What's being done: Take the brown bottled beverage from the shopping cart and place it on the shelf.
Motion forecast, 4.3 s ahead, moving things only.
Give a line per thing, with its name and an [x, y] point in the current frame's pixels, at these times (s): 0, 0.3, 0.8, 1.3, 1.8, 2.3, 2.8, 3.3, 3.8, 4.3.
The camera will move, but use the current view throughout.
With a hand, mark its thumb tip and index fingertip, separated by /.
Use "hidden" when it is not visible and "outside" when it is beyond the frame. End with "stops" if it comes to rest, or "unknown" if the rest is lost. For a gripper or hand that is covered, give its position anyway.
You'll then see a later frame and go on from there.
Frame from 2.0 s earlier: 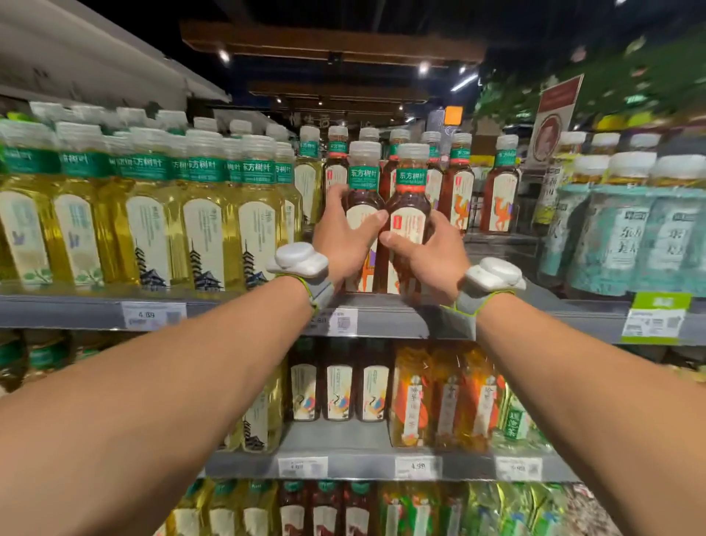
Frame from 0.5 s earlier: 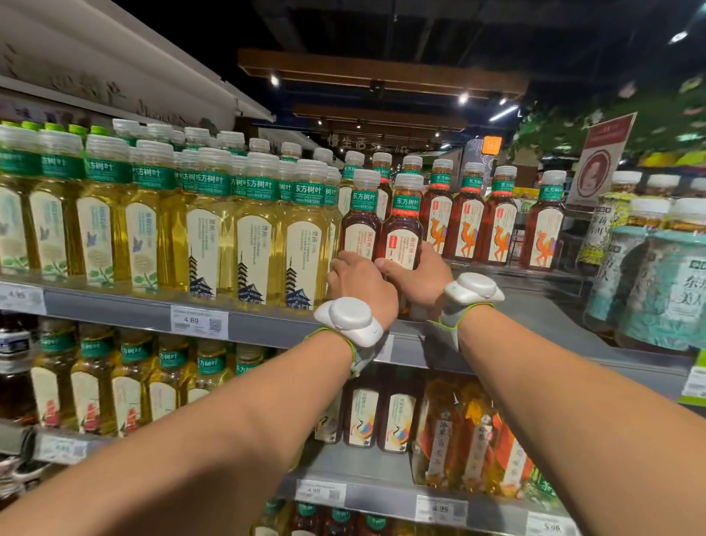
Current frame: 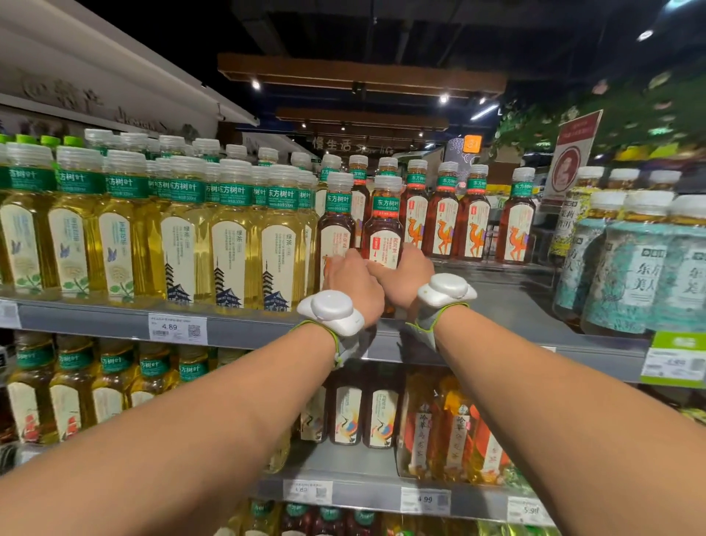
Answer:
brown tea bottle with red-striped neck: [383, 241] [425, 245] [503, 253] [534, 254] [546, 256] [550, 255] [551, 255] [554, 255] [573, 266] [573, 266]
left hand: [360, 273]/[355, 259] [408, 274]/[404, 263] [480, 288]/[473, 284] [520, 295]/[513, 277] [527, 311]/[515, 268] [524, 309]/[517, 269] [526, 311]/[514, 270] [519, 294]/[515, 277] [494, 320]/[502, 315] [453, 458]/[467, 454]
right hand: [361, 262]/[383, 259] [404, 266]/[438, 261] [483, 274]/[512, 278] [526, 285]/[552, 281] [546, 284]/[565, 279] [548, 283]/[569, 281] [544, 284]/[570, 280] [539, 287]/[558, 276] [526, 317]/[529, 314] [497, 452]/[496, 453]

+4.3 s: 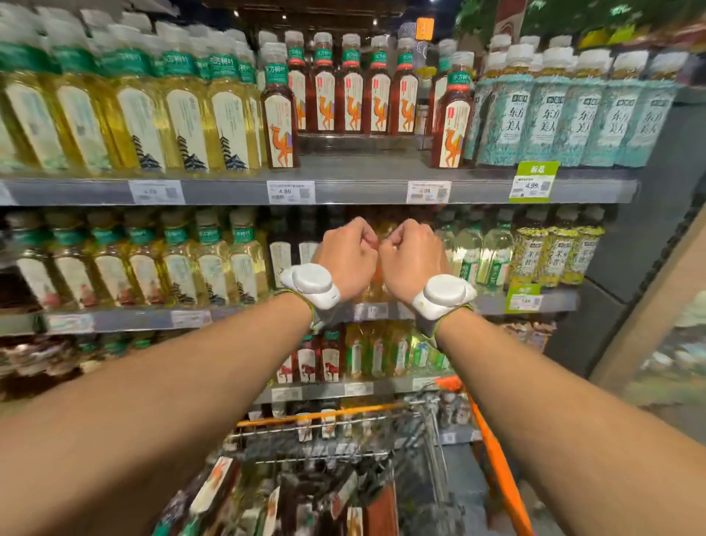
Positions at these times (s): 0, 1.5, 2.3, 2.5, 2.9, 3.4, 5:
left hand: [364, 245]/[373, 244] [281, 524]/[281, 525] outside outside outside [292, 529]/[275, 520] [297, 526]/[292, 524]
right hand: [391, 239]/[392, 242] outside outside outside outside outside unknown

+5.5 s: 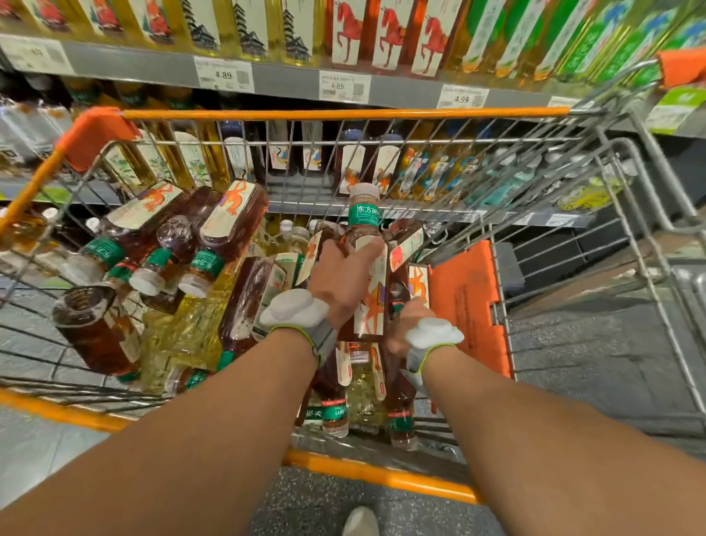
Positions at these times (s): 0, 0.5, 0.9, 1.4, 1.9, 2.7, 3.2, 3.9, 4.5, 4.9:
brown tea bottle with camel label: [364, 274] [355, 273] [340, 272] [335, 273] [336, 266] [335, 269] [321, 233] hidden hidden hidden
brown tea bottle with red-striped neck: [398, 294] [413, 248] [387, 274] [377, 277] [384, 252] [383, 272] [376, 230] outside hidden hidden
left hand: [382, 231]/[350, 246] [372, 232]/[341, 244] [348, 230]/[311, 245] [341, 237]/[303, 249] [339, 229]/[308, 244] [345, 223]/[321, 239] [334, 187]/[301, 194] unknown
right hand: [386, 325]/[406, 319] [393, 213]/[422, 214] [371, 228]/[403, 224] [374, 279]/[374, 248] [361, 229]/[388, 222] [377, 214]/[386, 234] [362, 184]/[364, 194] unknown

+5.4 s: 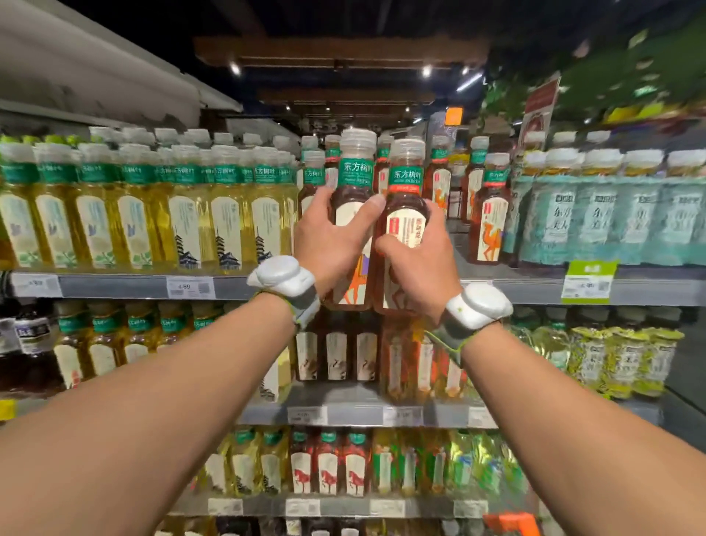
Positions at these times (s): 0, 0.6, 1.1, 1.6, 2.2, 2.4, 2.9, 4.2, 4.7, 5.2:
brown tea bottle with camel label: [353, 230] [377, 203] [379, 214] [377, 214] [372, 214] [366, 215] [354, 211] [348, 213] stops
brown tea bottle with red-striped neck: [403, 234] [419, 205] [418, 216] [423, 210] [423, 210] [423, 210] [423, 210] [434, 212] [450, 209] [454, 209]
left hand: [378, 198]/[356, 200] [399, 178]/[384, 177] [391, 206]/[369, 188] [350, 212]/[340, 213] [356, 211]/[353, 224] [351, 221]/[349, 232] [335, 222]/[337, 233] [431, 231]/[420, 228] [453, 235]/[434, 234] [452, 227]/[441, 223]
right hand: [379, 238]/[406, 204] [403, 207]/[426, 178] [399, 219]/[425, 192] [386, 214]/[400, 201] [361, 236]/[385, 234] [355, 238]/[379, 239] [341, 237]/[370, 232] [432, 224]/[451, 225] [456, 232]/[460, 238] [456, 239]/[462, 239]

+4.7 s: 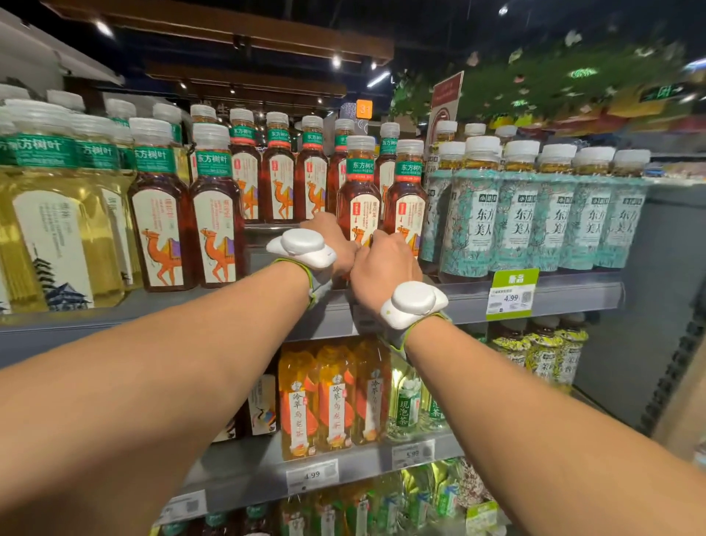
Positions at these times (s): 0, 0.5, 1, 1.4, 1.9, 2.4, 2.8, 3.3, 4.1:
left hand: [364, 243]/[341, 241] [361, 233]/[348, 227] [350, 233]/[345, 226] [336, 266]/[352, 269] [281, 530]/[289, 526] outside outside outside outside
right hand: [366, 241]/[371, 247] [367, 249]/[374, 249] [365, 250]/[374, 249] [357, 285]/[353, 274] outside/[295, 525] outside outside outside outside

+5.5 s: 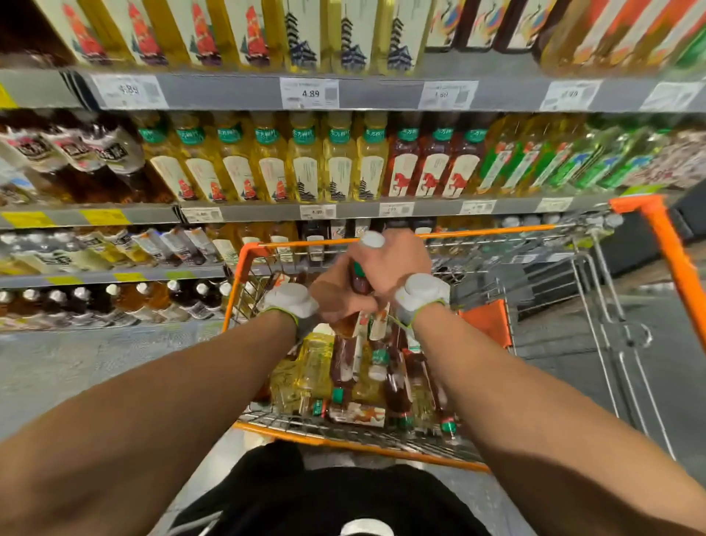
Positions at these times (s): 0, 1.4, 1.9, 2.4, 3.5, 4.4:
brown tea bottle with camel label: [359, 285] [329, 275] [326, 294] [319, 313] [304, 304] [380, 236]
brown tea bottle with camel label: [345, 359] [355, 348] [351, 350] [345, 358] [343, 323] [434, 221]
left hand: [379, 304]/[362, 258] [355, 264]/[331, 252] [343, 281]/[327, 264] [337, 297]/[320, 283] [326, 281]/[304, 273] [415, 214]/[394, 203]
right hand: [354, 246]/[380, 266] [349, 361]/[353, 358] [349, 346]/[372, 336] [332, 337]/[357, 335] [333, 342]/[366, 323] [437, 225]/[453, 229]

